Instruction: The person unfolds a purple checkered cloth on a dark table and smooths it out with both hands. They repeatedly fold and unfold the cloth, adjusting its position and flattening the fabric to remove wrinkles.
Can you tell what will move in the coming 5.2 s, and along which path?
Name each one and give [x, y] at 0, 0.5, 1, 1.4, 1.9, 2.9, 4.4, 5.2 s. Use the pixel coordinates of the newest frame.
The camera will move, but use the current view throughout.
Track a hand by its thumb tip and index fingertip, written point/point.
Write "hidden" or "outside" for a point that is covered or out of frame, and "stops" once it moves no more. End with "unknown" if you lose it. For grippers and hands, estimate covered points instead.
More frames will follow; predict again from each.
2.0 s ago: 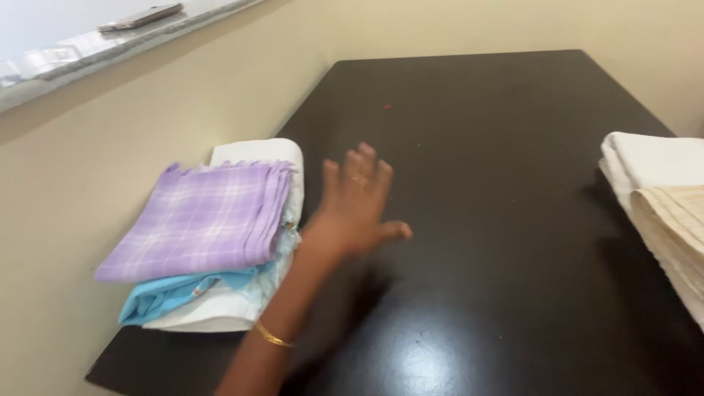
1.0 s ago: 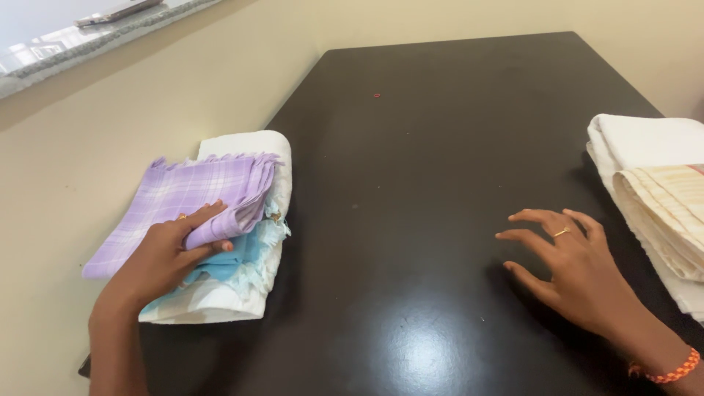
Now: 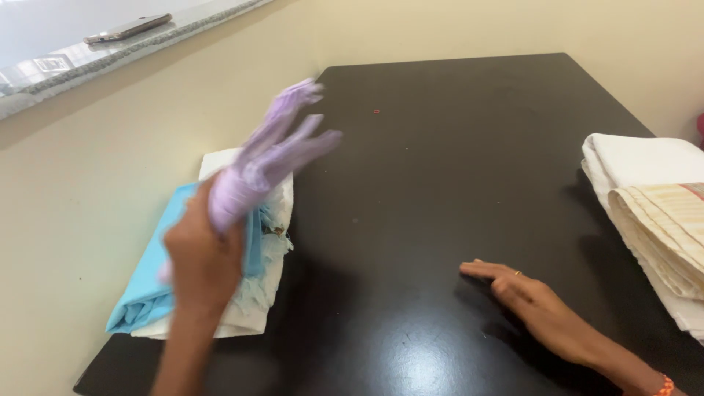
purple checkered cloth: [251, 174] [515, 298] [508, 295] [486, 315] [471, 284] [420, 281] [415, 264] [415, 264]
left hand: [243, 209]/[233, 177] [431, 351]/[478, 341] [512, 279]/[488, 260] [524, 269]/[502, 283] [440, 215]/[446, 226] [468, 246]/[450, 203] [496, 336]/[499, 309] [495, 328]/[495, 311]
right hand: [493, 288]/[470, 274] [556, 239]/[517, 260] [595, 227]/[522, 255] [525, 294]/[503, 285] [526, 277]/[545, 254] [484, 361]/[486, 349] [385, 281]/[368, 245] [399, 193]/[412, 168]

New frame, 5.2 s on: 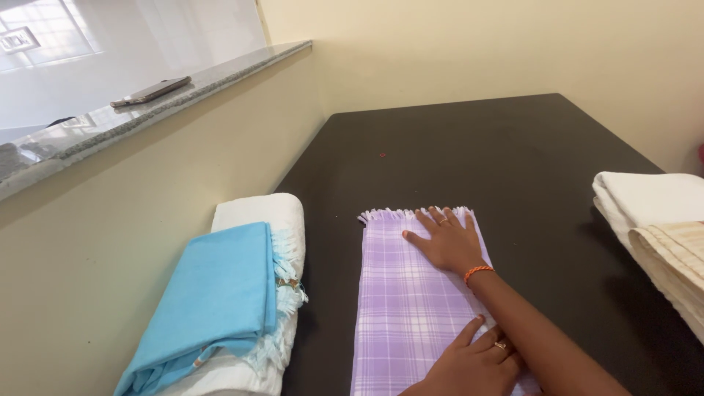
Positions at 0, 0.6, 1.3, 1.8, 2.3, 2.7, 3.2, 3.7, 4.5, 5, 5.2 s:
purple checkered cloth: [427, 308] [434, 309] [445, 318] [463, 294] [475, 305] [470, 297] [477, 292] [471, 296] [471, 301] [475, 304] [475, 306]
left hand: [513, 376]/[511, 357] [386, 272]/[366, 261] [390, 282]/[367, 269] [401, 295]/[383, 260] [377, 328]/[384, 296] [362, 304]/[377, 282] [365, 311]/[365, 298] [358, 309]/[358, 293] [351, 321]/[347, 300] [362, 298]/[350, 288] [357, 314]/[346, 299]
right hand: [404, 236]/[414, 211] [422, 229]/[435, 209] [392, 365]/[395, 313] [477, 300]/[452, 267] [497, 334]/[504, 307] [568, 375]/[481, 294] [622, 347]/[544, 302] [649, 348]/[597, 323] [630, 354]/[613, 343] [635, 345]/[621, 336] [628, 358]/[620, 338]

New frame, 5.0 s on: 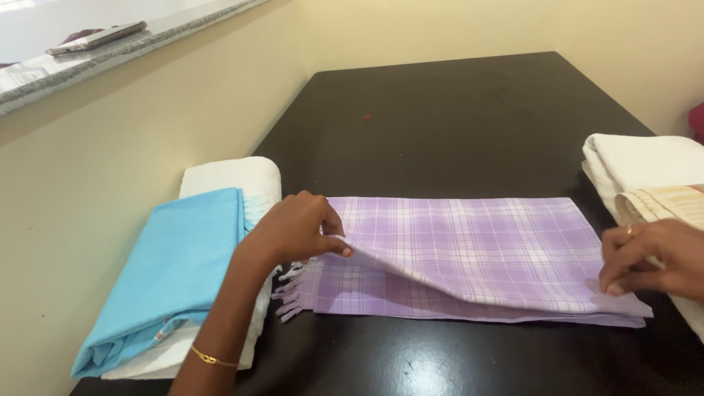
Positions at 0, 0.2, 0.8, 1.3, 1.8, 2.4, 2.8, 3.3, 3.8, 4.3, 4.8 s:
purple checkered cloth: [462, 259] [462, 260] [461, 257] [458, 204] [460, 236] [448, 242] [448, 242] [448, 250] [460, 257] [447, 250] [442, 253]
left hand: [347, 253]/[335, 244] [342, 270]/[331, 255] [341, 272]/[336, 258] [366, 138]/[345, 91] [453, 273]/[448, 232] [432, 208]/[427, 185] [419, 209]/[395, 181] [387, 214]/[357, 187] [433, 272]/[360, 280] [403, 268]/[398, 215] [403, 245]/[369, 203]
right hand: [613, 295]/[600, 286] [606, 306]/[599, 288] [630, 282]/[610, 279] [558, 108]/[561, 85] [457, 256]/[457, 225] [434, 211]/[431, 191] [460, 195]/[481, 169] [489, 183]/[504, 161] [432, 183]/[454, 162] [409, 200]/[418, 175] [435, 243]/[449, 208]

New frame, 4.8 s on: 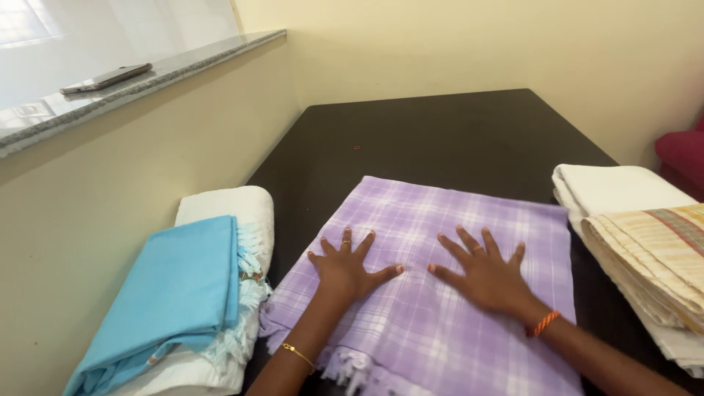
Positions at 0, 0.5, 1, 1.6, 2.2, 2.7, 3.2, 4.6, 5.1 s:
purple checkered cloth: [440, 280] [438, 272] [448, 276] [448, 276] [445, 288] [440, 288] [436, 287] [447, 317] [440, 315]
left hand: [403, 274]/[369, 233] [404, 277]/[348, 243] [440, 300]/[419, 244] [406, 268]/[391, 237] [340, 295]/[313, 304] [318, 326]/[292, 315] [323, 233]/[323, 224] [437, 340]/[436, 297] outside
right hand: [433, 271]/[445, 238] [455, 247]/[454, 221] [427, 292]/[416, 264] [481, 282]/[479, 242] [553, 312]/[582, 293] [577, 341]/[605, 307] unknown

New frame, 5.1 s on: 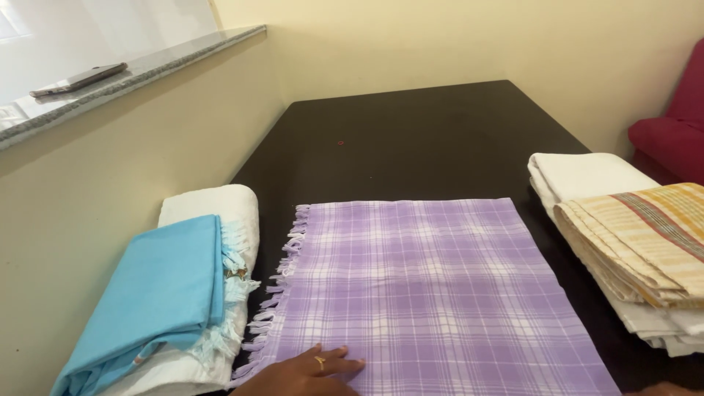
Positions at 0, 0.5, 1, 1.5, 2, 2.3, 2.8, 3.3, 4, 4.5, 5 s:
purple checkered cloth: [418, 297] [416, 295] [414, 281] [408, 227] [408, 227] [408, 227] [406, 223] [401, 196] [403, 216] stops
left hand: outside/[350, 392] outside/[361, 386] [286, 240]/[285, 237] [425, 275]/[410, 214] [435, 365]/[436, 318] [412, 307]/[405, 256] [381, 231]/[369, 206] [360, 175]/[348, 172] [369, 185]/[353, 171] [395, 220]/[399, 192] [362, 217]/[349, 200]

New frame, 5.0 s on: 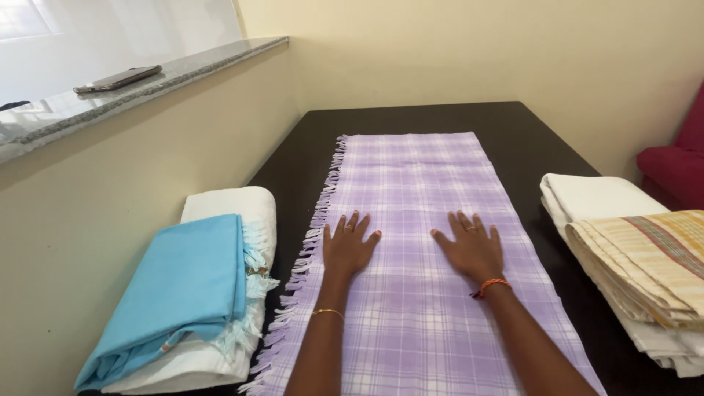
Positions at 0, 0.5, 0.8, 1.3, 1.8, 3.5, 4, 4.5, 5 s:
purple checkered cloth: [418, 242] [418, 242] [418, 242] [418, 242] [425, 258] [362, 283] [355, 272] [354, 274] [368, 257]
left hand: [379, 233]/[367, 215] [346, 237]/[332, 218] [329, 236]/[316, 220] [326, 240]/[315, 224] [280, 226]/[285, 211] [196, 269]/[168, 251] [335, 197]/[324, 187] [307, 187]/[301, 185] [315, 194]/[290, 159]
right hand: [434, 233]/[453, 213] [469, 233]/[491, 213] [460, 238]/[484, 214] [329, 353]/[341, 301] outside/[310, 391] unknown

